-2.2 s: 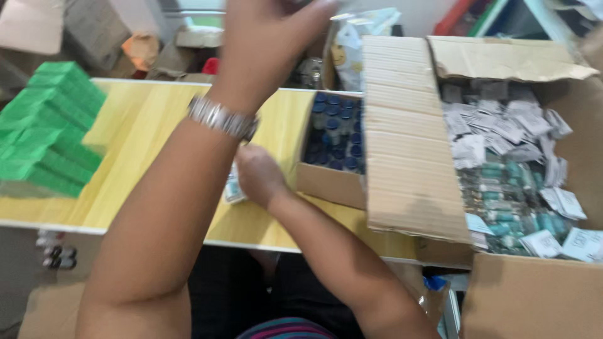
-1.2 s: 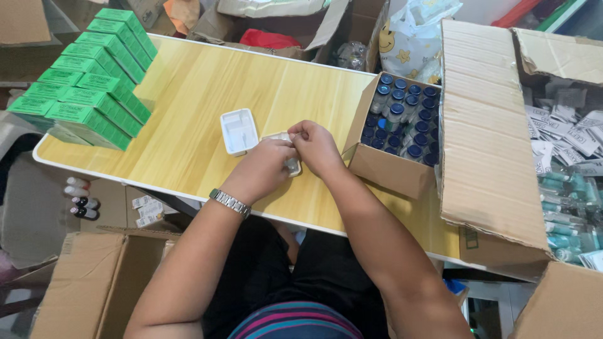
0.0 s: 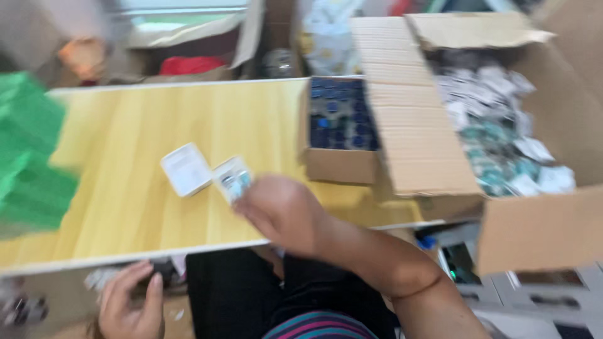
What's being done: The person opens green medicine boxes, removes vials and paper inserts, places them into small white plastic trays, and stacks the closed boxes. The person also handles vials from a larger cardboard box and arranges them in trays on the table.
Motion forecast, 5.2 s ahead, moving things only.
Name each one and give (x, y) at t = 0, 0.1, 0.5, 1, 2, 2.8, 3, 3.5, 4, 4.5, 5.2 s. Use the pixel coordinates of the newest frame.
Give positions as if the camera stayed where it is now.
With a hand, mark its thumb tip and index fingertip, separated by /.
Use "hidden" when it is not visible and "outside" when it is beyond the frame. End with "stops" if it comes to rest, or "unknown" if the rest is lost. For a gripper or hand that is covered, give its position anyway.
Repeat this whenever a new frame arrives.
green medicine box: hidden hidden hidden hidden hidden hidden hidden hidden hidden outside (57, 336)
left hand: (160, 273)/(151, 266) (183, 266)/(177, 260) (260, 244)/(259, 238) (258, 246)/(258, 242) (186, 279)/(182, 273) outside outside outside outside outside outside
right hand: (246, 213)/(244, 203) (308, 253)/(307, 253) (553, 113)/(566, 92) (530, 139)/(527, 120) (256, 159)/(250, 150) (175, 255)/(173, 254) (187, 248)/(187, 246) (210, 246)/(206, 237) (191, 248)/(190, 238) (166, 263)/(164, 256) (152, 292)/(137, 270)

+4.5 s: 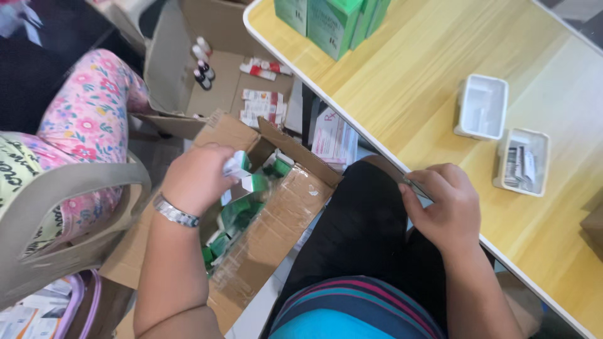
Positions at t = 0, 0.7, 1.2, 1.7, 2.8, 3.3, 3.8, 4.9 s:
green medicine box: (240, 174) (294, 159) (404, 184) (406, 243) (384, 184) (394, 197) (398, 206) (417, 191)
left hand: (234, 181)/(230, 167) (271, 154)/(251, 156) (359, 169)/(343, 163) (402, 245)/(411, 190) (394, 207)/(368, 142) (398, 232)/(380, 147) (387, 240)/(412, 178) (395, 202)/(435, 182)
right hand: (406, 184)/(413, 178) (390, 201)/(409, 178) (417, 227)/(455, 197) (448, 227)/(426, 210) (395, 242)/(417, 223) (402, 257)/(425, 261) (407, 275)/(432, 250) (419, 233)/(449, 224)

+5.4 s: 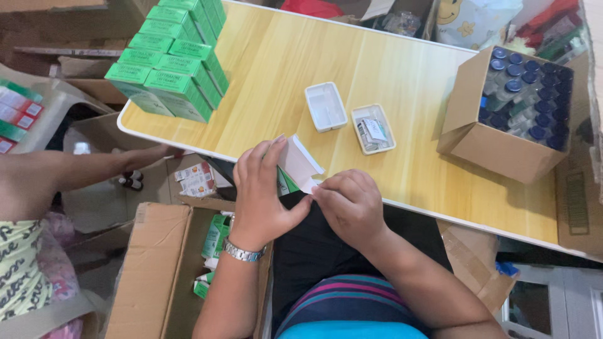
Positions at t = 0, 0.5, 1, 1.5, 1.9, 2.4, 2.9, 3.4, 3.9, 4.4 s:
white plastic tray: (373, 129) (373, 129) (383, 144) (368, 133) (366, 128) (374, 112) (349, 132) (344, 148) (346, 139) hidden
green medicine box: (292, 173) (308, 162) (333, 158) (338, 155) (349, 150) (355, 139) (337, 155) (341, 155) stops
folded paper insert: (374, 129) (374, 129) (382, 139) (374, 126) (369, 122) (377, 110) hidden hidden hidden hidden
blue-capped glass vial: (365, 134) (365, 134) (372, 153) (357, 136) hidden hidden hidden hidden hidden hidden
left hand: (308, 196)/(282, 139) (319, 186)/(305, 129) (342, 181)/(340, 129) (350, 178)/(340, 121) (364, 171)/(343, 114) (378, 149)/(345, 100) (368, 165)/(319, 130) (369, 166)/(327, 135) (363, 161)/(315, 122) (365, 165)/(323, 130)
right hand: (316, 195)/(317, 191) (380, 123)/(380, 105) (374, 149)/(379, 120) (364, 123)/(384, 103) (352, 129)/(372, 103) (362, 120)/(370, 88) (341, 152)/(335, 115) (380, 150)/(369, 125) (359, 152)/(346, 112) (356, 158)/(341, 141)

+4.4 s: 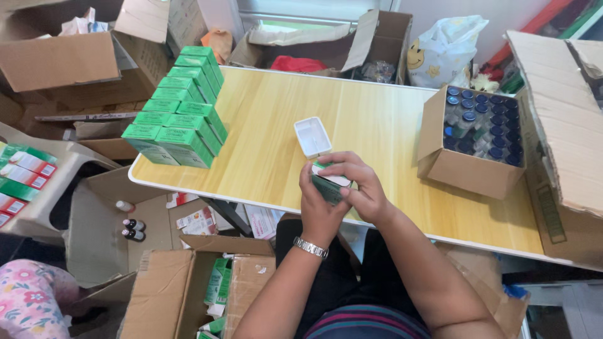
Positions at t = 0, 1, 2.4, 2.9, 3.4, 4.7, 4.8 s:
white plastic tray: (312, 137) (312, 137) (315, 150) (316, 155) (313, 146) stops
white plastic tray: hidden hidden (313, 158) (312, 161) (305, 150) stops
green medicine box: (329, 183) (255, 95) (208, 105) stops
left hand: (352, 193)/(311, 165) (342, 201)/(285, 183) (326, 172)/(299, 145) (321, 174)/(306, 144) (308, 166)/(300, 147) (302, 168)/(297, 160) (295, 167)/(292, 159)
right hand: (341, 187)/(326, 173) (259, 93)/(255, 74) (323, 161)/(322, 162) (322, 159)/(319, 160) (312, 168)/(318, 162) (310, 176)/(318, 168) (310, 173)/(320, 167)

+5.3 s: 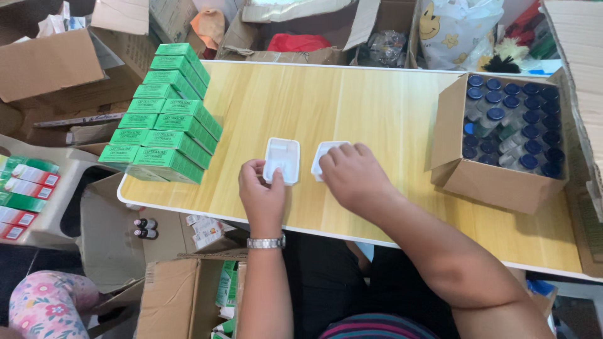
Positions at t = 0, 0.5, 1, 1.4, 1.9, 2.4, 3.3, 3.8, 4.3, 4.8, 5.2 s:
blue-capped glass vial: hidden hidden hidden hidden hidden hidden hidden hidden (341, 144) (318, 182) (322, 180)
long cardboard box with flaps: (203, 301) (203, 301) (203, 301) (203, 301) (203, 301) outside (207, 307) stops
left hand: (278, 172)/(265, 165) (270, 190)/(245, 177) (190, 318)/(189, 317) outside outside/(229, 333) outside/(260, 325) (237, 303)/(234, 294) (250, 298)/(244, 285) (323, 206)/(316, 188) (326, 198)/(314, 186) (330, 202)/(311, 180)
right hand: (323, 176)/(330, 168) (322, 169)/(322, 165) (279, 248)/(275, 245) (300, 229)/(300, 231) (329, 227)/(328, 223) (289, 239)/(286, 234) (431, 198)/(419, 195) (486, 124)/(492, 112) (337, 143)/(339, 133) (311, 170)/(317, 166) (422, 131)/(416, 120)

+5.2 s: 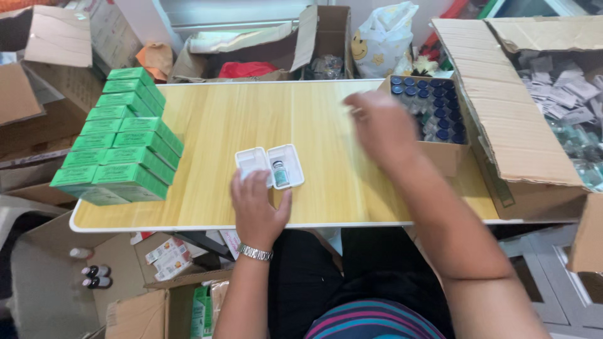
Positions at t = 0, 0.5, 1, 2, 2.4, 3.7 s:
blue-capped glass vial: hidden hidden (404, 82) (253, 175) (247, 179) (247, 179)
left hand: (288, 191)/(267, 172) (279, 188)/(249, 164) (274, 189)/(239, 160) (268, 191)/(231, 173) (264, 189)/(209, 169) (267, 192)/(213, 172)
right hand: (355, 113)/(348, 104) (402, 91)/(412, 76) (402, 84)/(407, 69) (268, 191)/(264, 175) (574, 140)/(577, 125) (533, 171)/(522, 165)

